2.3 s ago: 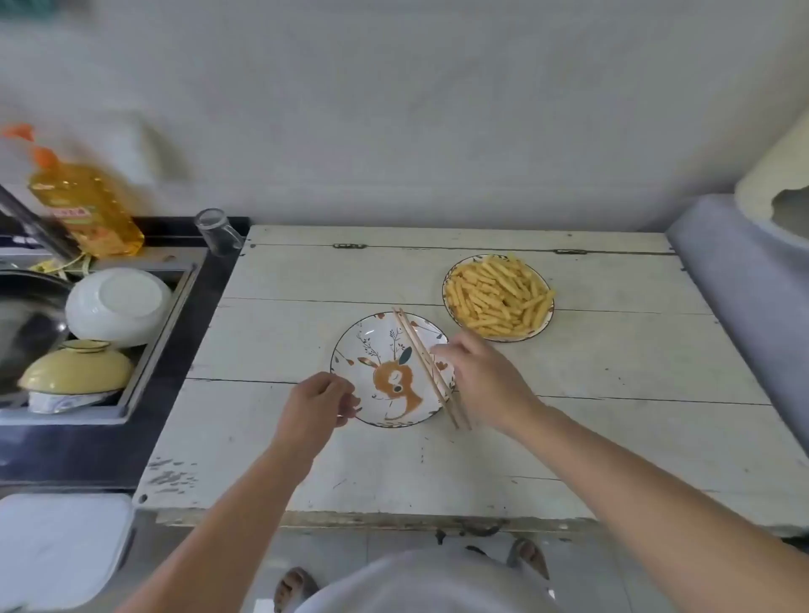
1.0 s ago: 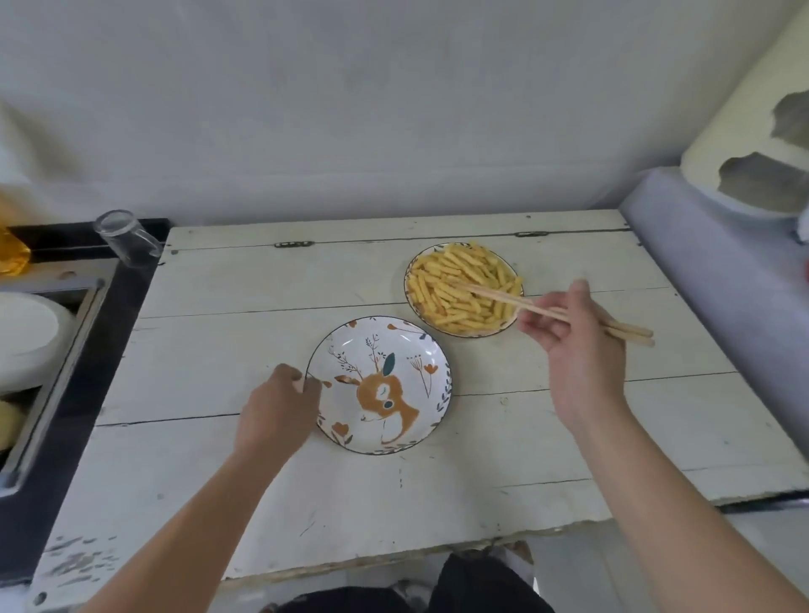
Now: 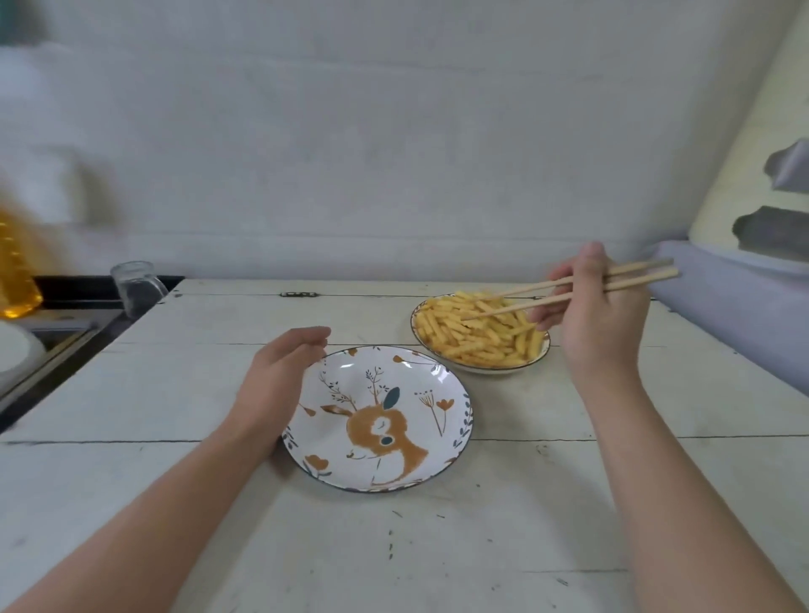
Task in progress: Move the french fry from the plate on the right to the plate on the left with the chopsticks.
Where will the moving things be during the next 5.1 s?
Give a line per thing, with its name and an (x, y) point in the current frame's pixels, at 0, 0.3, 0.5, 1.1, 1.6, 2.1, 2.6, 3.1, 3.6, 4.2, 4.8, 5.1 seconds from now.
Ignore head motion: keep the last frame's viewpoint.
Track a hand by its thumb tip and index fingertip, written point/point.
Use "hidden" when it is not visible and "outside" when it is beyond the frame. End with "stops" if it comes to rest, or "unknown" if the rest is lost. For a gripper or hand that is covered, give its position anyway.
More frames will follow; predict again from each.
pair of wooden chopsticks: (569, 289) (561, 295) (567, 291) (534, 283) (515, 298) (527, 289) (516, 294) (560, 287) (566, 280) (489, 320) (517, 298) (556, 286)
french fry: hidden hidden (486, 306) (372, 367) stops
french fry: hidden hidden hidden hidden hidden (395, 295) (370, 369) stops
french fry: hidden hidden hidden hidden hidden hidden hidden (491, 308) (458, 278) (378, 394) (377, 384) (377, 384)
left hand: (320, 351)/(336, 332) (317, 353)/(333, 335) (314, 352)/(333, 335) (306, 333)/(332, 331) stops
right hand: (595, 240)/(555, 277) (574, 246)/(540, 289) (590, 243)/(549, 284) (541, 248)/(518, 272) (513, 259)/(495, 289) (536, 249)/(506, 284) (508, 258)/(492, 283) (569, 247)/(543, 279) (582, 239)/(551, 270) (487, 271)/(474, 313) (523, 258)/(505, 291) (566, 245)/(541, 275)

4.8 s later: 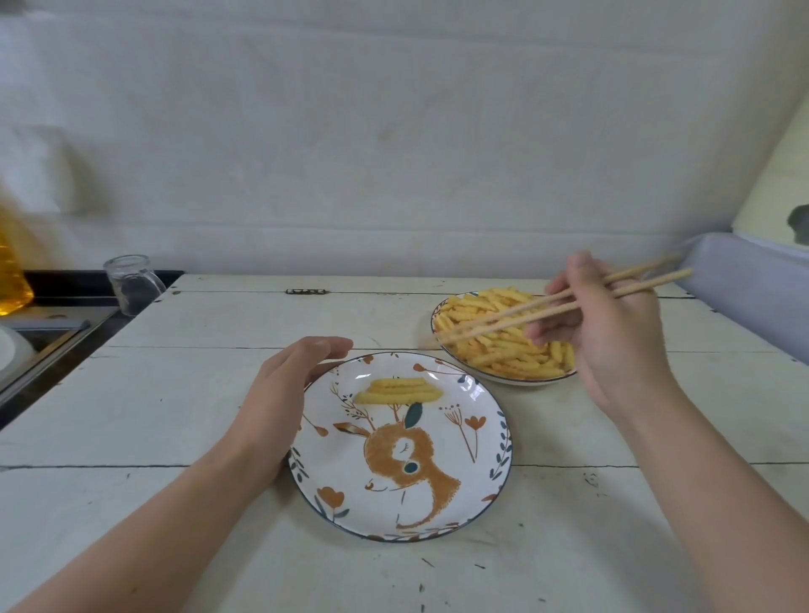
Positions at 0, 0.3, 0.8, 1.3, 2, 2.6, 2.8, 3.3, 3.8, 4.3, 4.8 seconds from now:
pair of wooden chopsticks: (564, 301) (615, 288) (582, 295) (576, 295) (550, 306) (572, 298) (556, 308) (537, 314) (580, 293) (543, 310) (536, 324)
french fry: hidden (498, 299) (436, 338) (394, 408) stops
french fry: hidden hidden hidden hidden (436, 318) (402, 420) stops
french fry: hidden hidden hidden hidden hidden hidden (457, 329) (392, 366) (389, 428) stops
french fry: hidden hidden hidden hidden hidden hidden hidden hidden hidden (448, 326) (393, 412)
right hand: (573, 254)/(551, 294) (631, 238)/(597, 275) (624, 235)/(579, 284) (576, 254)/(556, 287) (560, 263)/(531, 297) (584, 253)/(555, 288) (561, 266)/(537, 303) (565, 253)/(531, 301) (588, 247)/(559, 285) (548, 272)/(522, 303) (551, 259)/(523, 314)

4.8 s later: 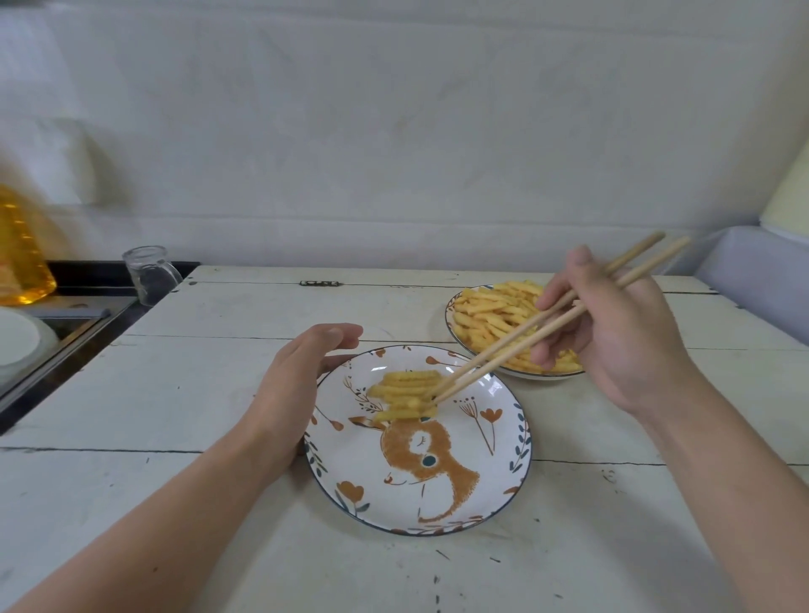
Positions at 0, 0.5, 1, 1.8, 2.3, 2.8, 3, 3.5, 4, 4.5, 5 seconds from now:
pair of wooden chopsticks: (556, 316) (619, 286) (630, 289) (536, 328) (590, 293) (602, 287) (568, 305) (583, 307) (588, 291) (566, 291) (577, 290)
french fry: (407, 403) (391, 409) stops
french fry: hidden hidden (506, 350) (408, 431) stops
french fry: hidden hidden hidden hidden hidden (479, 295) (436, 360) (468, 415) stops
right hand: (574, 248)/(543, 305) (642, 230)/(599, 278) (652, 225)/(613, 281) (548, 256)/(531, 309) (600, 249)/(571, 279) (624, 242)/(589, 276) (607, 241)/(570, 289) (611, 239)/(583, 290) (592, 252)/(568, 277) (577, 256)/(554, 283) (593, 252)/(567, 280)

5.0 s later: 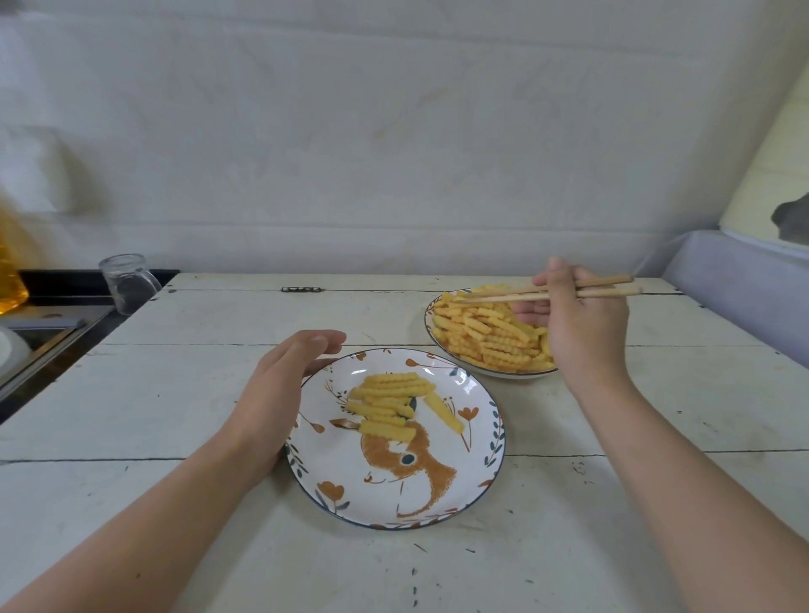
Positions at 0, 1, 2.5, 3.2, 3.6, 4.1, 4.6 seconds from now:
pair of wooden chopsticks: (546, 292) (530, 258) (581, 292) (602, 282) (663, 304) (644, 316) (695, 303)
french fry: hidden (462, 304) (482, 431) stops
french fry: hidden hidden (487, 340) (475, 456) stops
french fry: hidden hidden hidden hidden (547, 338) (484, 370) (459, 459)
left hand: (313, 341)/(346, 337) (314, 342)/(347, 337) (315, 344)/(350, 339) (343, 351)/(372, 338) (379, 360)/(401, 346) (357, 363)/(389, 350) (370, 363)/(399, 350)
right hand: (560, 256)/(537, 283) (534, 217)/(517, 255) (588, 245)/(556, 288) (621, 232)/(591, 274) (681, 253)/(635, 292) (705, 244)/(639, 307) (727, 255)/(671, 294)

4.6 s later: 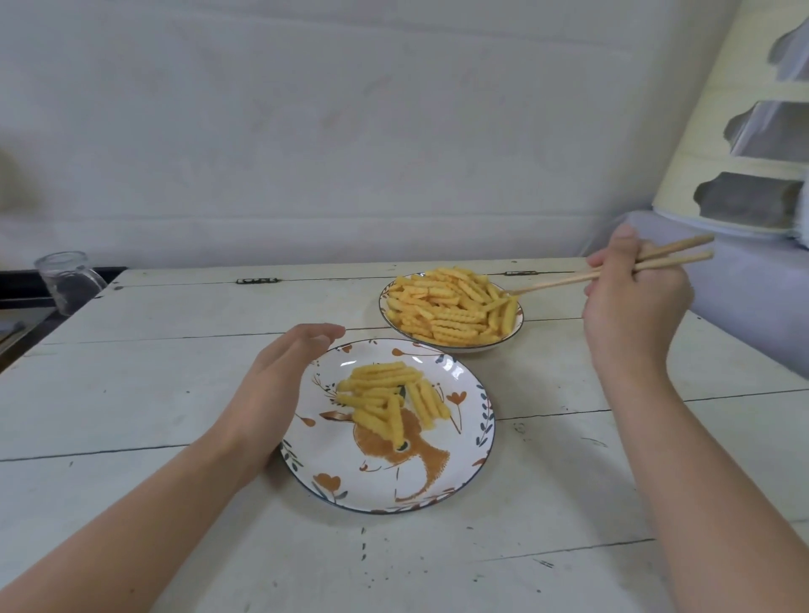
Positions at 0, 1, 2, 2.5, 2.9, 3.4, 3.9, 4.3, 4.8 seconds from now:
pair of wooden chopsticks: (609, 269) (523, 305) (523, 291) (510, 307) (562, 277) (573, 278) (592, 277) (598, 274) (562, 284)
french fry: (501, 303) (410, 383) (420, 401) stops
french fry: hidden hidden (425, 314) (389, 388) stops
french fry: hidden hidden hidden hidden hidden hidden hidden (471, 314) (431, 321)
right hand: (633, 225)/(589, 263) (541, 244)/(524, 295) (524, 253)/(501, 287) (532, 242)/(511, 294) (578, 236)/(543, 273) (594, 230)/(554, 274) (604, 233)/(568, 270) (629, 225)/(579, 270) (594, 235)/(552, 277)

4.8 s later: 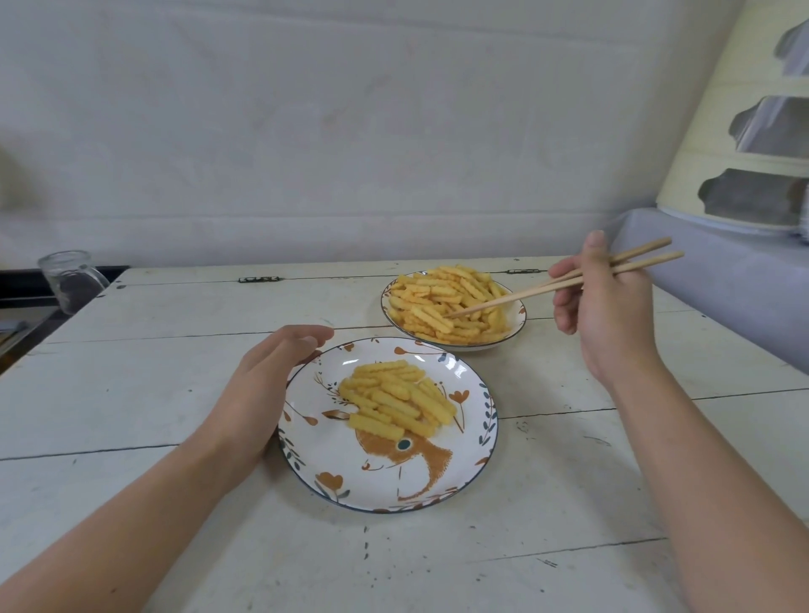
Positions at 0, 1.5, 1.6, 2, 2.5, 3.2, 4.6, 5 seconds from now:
pair of wooden chopsticks: (565, 282) (523, 292) (528, 291) (470, 318) (532, 286) (552, 281) (570, 275) (564, 279)
french fry: (434, 320) (327, 416) stops
french fry: hidden (422, 316) (424, 318) (345, 398) (347, 408) (347, 408) hidden hidden
french fry: hidden hidden hidden hidden hidden (424, 312) (363, 424) (363, 424)
right hand: (597, 232)/(555, 275) (531, 251)/(504, 287) (544, 246)/(510, 287) (500, 256)/(461, 313) (540, 252)/(512, 280) (576, 231)/(537, 277) (587, 228)/(547, 272) (579, 233)/(545, 276)

